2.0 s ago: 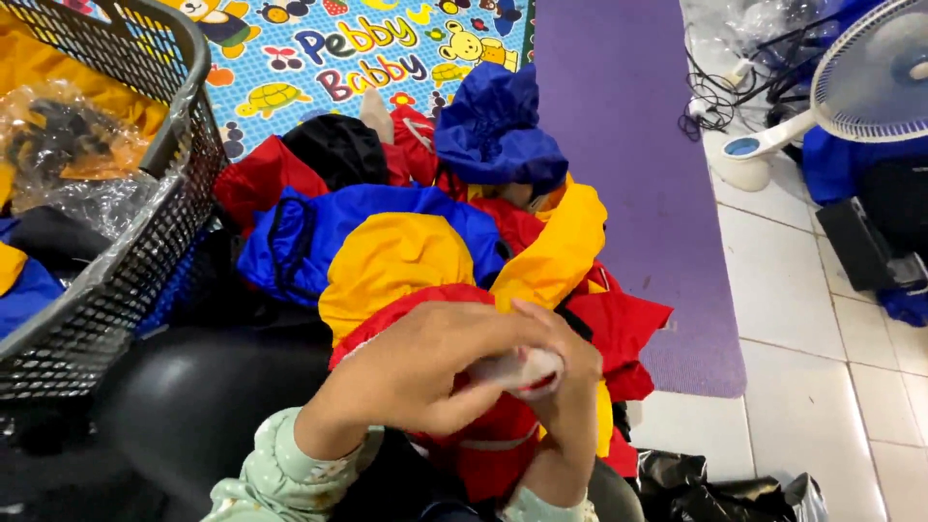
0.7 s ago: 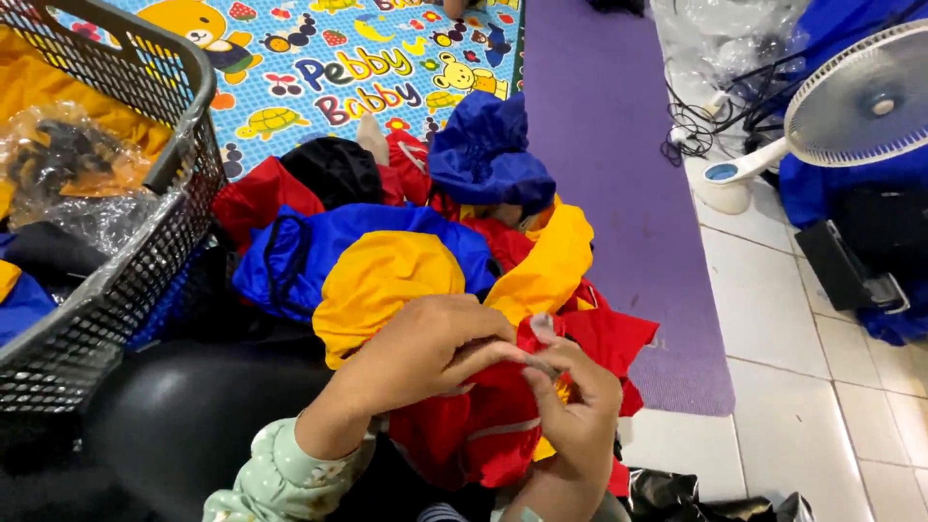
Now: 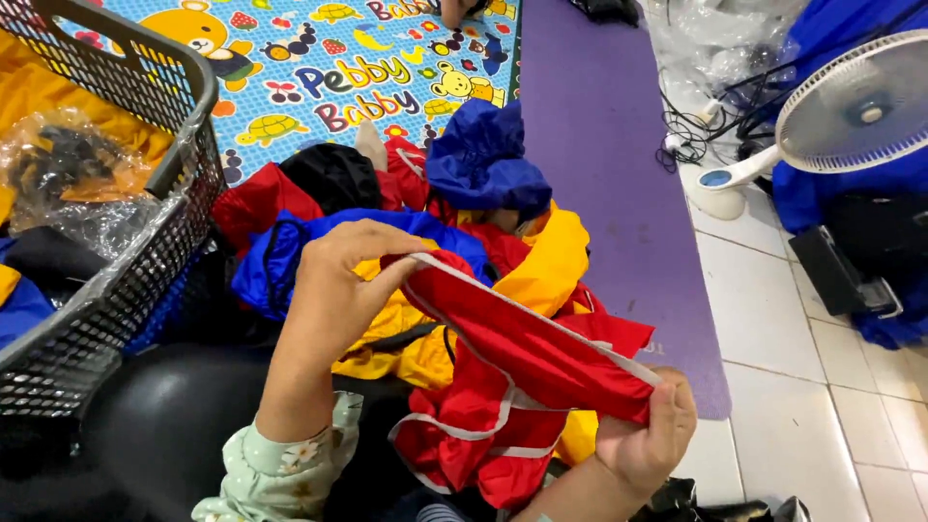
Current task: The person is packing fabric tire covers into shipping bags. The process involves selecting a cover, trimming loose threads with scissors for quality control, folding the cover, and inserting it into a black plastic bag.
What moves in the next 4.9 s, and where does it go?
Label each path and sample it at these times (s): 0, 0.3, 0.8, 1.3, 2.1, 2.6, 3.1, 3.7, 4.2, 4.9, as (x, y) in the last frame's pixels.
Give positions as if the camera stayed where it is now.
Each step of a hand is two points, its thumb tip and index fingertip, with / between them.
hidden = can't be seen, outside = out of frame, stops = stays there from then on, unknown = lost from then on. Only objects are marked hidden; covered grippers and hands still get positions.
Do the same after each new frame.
red tire cover with grey trim: (500, 380) (505, 370) (470, 419) (516, 406) outside outside (531, 466) (524, 469) (527, 491) (529, 498)
rounded yellow tire cover: (394, 326) (394, 326) (394, 326) (394, 326) (394, 326) (394, 326) (372, 286) (359, 307) (363, 227) (338, 253)
bright blue tire cover: (297, 254) (297, 254) (297, 254) (297, 254) (297, 254) (297, 254) (297, 254) (364, 264) (532, 158) (406, 180)
left hand: (420, 258)/(433, 249) (405, 235)/(402, 205) (504, 335)/(510, 329) (468, 355)/(487, 356) (421, 494)/(430, 477) (437, 431)/(444, 435) (431, 293)/(425, 292) (418, 295)/(421, 296) (461, 308)/(460, 223) (528, 475)/(514, 461)
right hand: (668, 384)/(641, 393) (685, 398)/(665, 417) (507, 355)/(539, 326) (687, 381)/(671, 371) outside/(719, 513) unknown

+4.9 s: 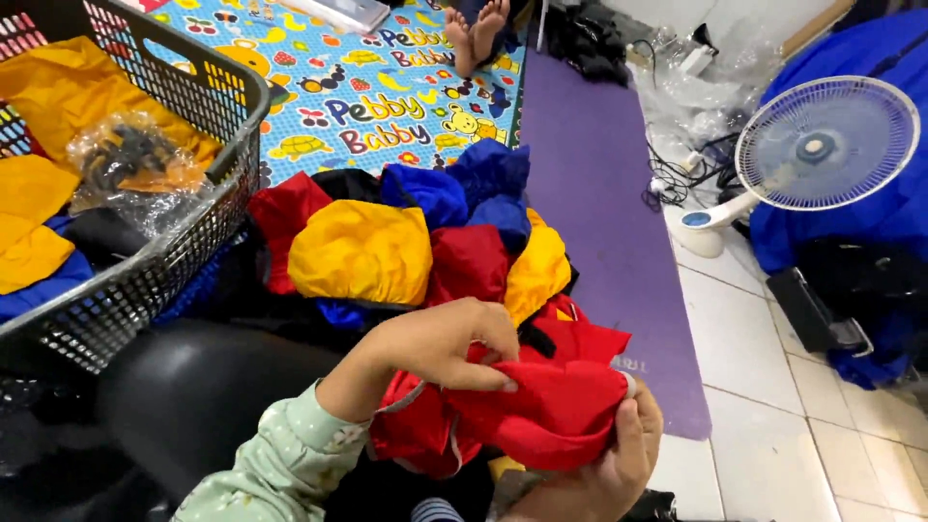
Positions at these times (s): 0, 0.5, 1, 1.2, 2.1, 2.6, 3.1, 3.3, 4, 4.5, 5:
red tire cover with grey trim: (515, 413) (505, 398) (495, 351) (475, 354) (509, 380) (430, 369) (463, 410) (498, 401) (523, 375) (502, 377) (448, 373)
black-handled scissors: hidden hidden hidden hidden hidden hidden outside outside outside outside (571, 421)
left hand: (515, 388)/(505, 381) (499, 353)/(486, 345) (438, 258)/(447, 260) (478, 295)/(484, 280) (489, 333)/(500, 329) (422, 504)/(433, 504) (525, 328)/(524, 353) (502, 336)/(502, 355) (504, 389)/(509, 403) (532, 464)/(531, 461) (543, 410)/(532, 420)
right hand: (630, 399)/(605, 389) (635, 364)/(606, 353) (663, 368)/(637, 360) (627, 345)/(659, 335) (657, 364)/(624, 363) (591, 328)/(557, 323) (625, 441)/(604, 421) outside outside outside (520, 457)/(554, 398)

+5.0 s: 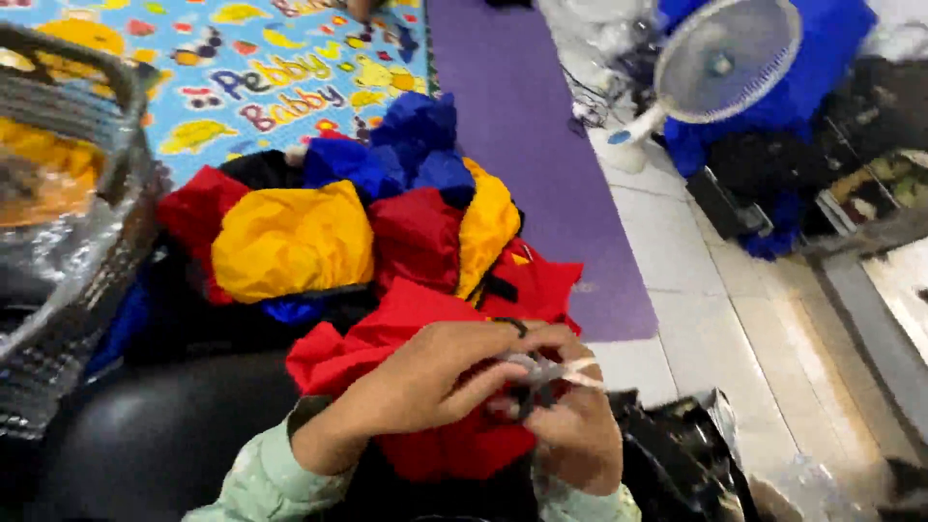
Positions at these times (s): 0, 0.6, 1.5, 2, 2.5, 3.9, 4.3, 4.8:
red tire cover with grey trim: (420, 355) (460, 338) (473, 295) (490, 359) (499, 383) (494, 421) (490, 445) (459, 421)
black-handled scissors: (544, 371) (550, 269) (555, 230) (626, 301) (669, 327) (583, 316) (595, 391) (570, 343)
dark red tire cover: (416, 238) (416, 238) (416, 238) (463, 165) (474, 190) stops
yellow tire cover with black trim: (486, 225) (486, 225) (486, 225) (504, 233) (441, 244) (468, 284) stops
green tire cover: hidden hidden hidden (411, 182) (291, 173) (434, 191) stops
left hand: (517, 368)/(509, 378) (384, 289)/(376, 281) (417, 237)/(420, 226) (432, 219)/(444, 209) (340, 186)/(332, 161) (421, 346)/(409, 350) (399, 328)/(397, 334) (500, 272)/(534, 258)
right hand: (503, 412)/(523, 350) (515, 295)/(526, 263) (532, 249)/(540, 232) (590, 306)/(602, 275) (631, 316)/(641, 285) (548, 318)/(548, 285) (553, 411)/(553, 356) (536, 352)/(534, 302)

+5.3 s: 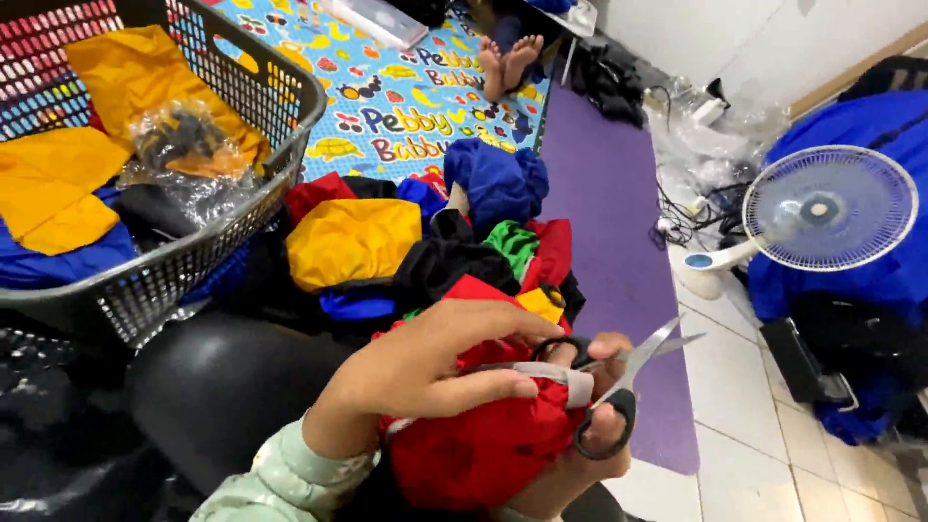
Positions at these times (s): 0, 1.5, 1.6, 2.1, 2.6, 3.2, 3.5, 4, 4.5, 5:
red tire cover with grey trim: (478, 428) (478, 412) (479, 408) (465, 400) (477, 407) (515, 381) (481, 393) (523, 396) (473, 386) (507, 387)
black-handled scissors: (621, 383) (601, 395) (597, 383) (581, 361) (598, 382) (693, 405) (675, 390) (705, 409) (536, 364) (669, 385)
left hand: (535, 389)/(560, 341) (479, 386)/(474, 377) (487, 363)/(483, 357) (513, 323)/(512, 327) (516, 360)/(519, 347) (511, 376)/(495, 338) (512, 357)/(519, 334) (443, 316)/(466, 303) (503, 329)/(499, 344) (438, 299)/(468, 298)
right hand: (595, 408)/(590, 362) (555, 400)/(581, 370) (554, 391)/(580, 362) (542, 365)/(568, 334) (555, 375)/(600, 355) (655, 387)/(698, 384) (646, 384)/(678, 375) (671, 387)/(710, 385) (517, 377)/(528, 341) (642, 393)/(661, 364)

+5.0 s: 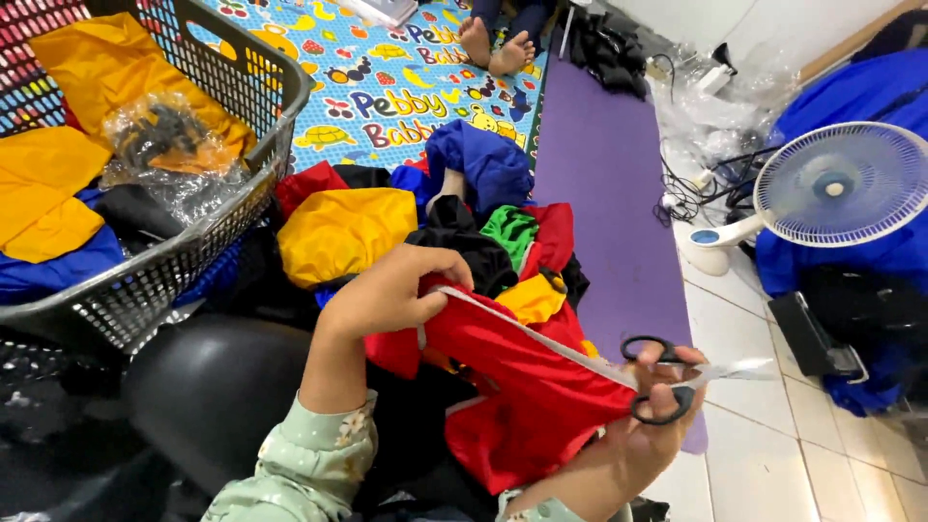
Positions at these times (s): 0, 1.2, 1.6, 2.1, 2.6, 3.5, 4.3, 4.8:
red tire cover with grey trim: (515, 384) (506, 387) (526, 411) (518, 395) (525, 394) (526, 407) (521, 369) (501, 387)
black-handled scissors: (684, 377) (593, 387) (666, 385) (665, 381) (669, 362) (658, 375) (812, 474) (728, 401)
left hand: (439, 296)/(470, 293) (466, 306)/(495, 299) (467, 312)/(464, 336) (453, 287)/(455, 288) (468, 333)/(476, 327) (482, 385)/(467, 380) (434, 311)/(464, 276) (466, 305)/(469, 322)
right hand: (656, 386)/(676, 354) (569, 392)/(589, 355) (633, 394)/(659, 360) (636, 384)/(669, 353) (657, 371)/(683, 343) (660, 386)/(649, 349) (811, 498)/(831, 476) (707, 388)/(744, 382)

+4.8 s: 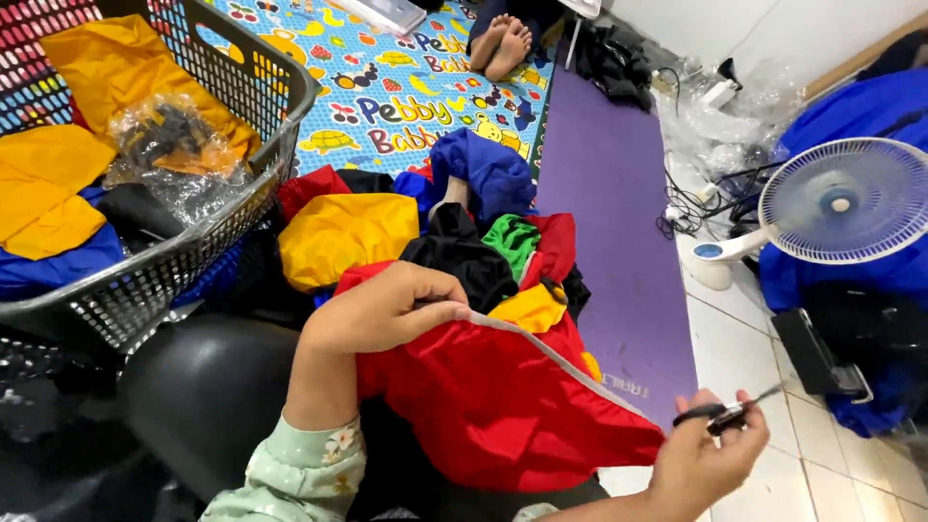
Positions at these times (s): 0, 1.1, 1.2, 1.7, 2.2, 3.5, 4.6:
red tire cover with grey trim: (500, 394) (519, 403) (522, 405) (531, 422) (515, 405) (497, 380) (483, 383)
black-handled scissors: (728, 415) (721, 403) (716, 402) (692, 394) (639, 407) (630, 387) (573, 417)
left hand: (468, 311)/(470, 328) (443, 311)/(489, 327) (449, 317)/(493, 337) (529, 415)/(536, 365) (535, 337)/(533, 345) unknown
right hand: (706, 400)/(744, 396) (716, 411)/(716, 379) (713, 412)/(713, 380) (693, 398)/(690, 371) (614, 410)/(623, 372) (592, 379)/(628, 366) (533, 419)/(573, 396)

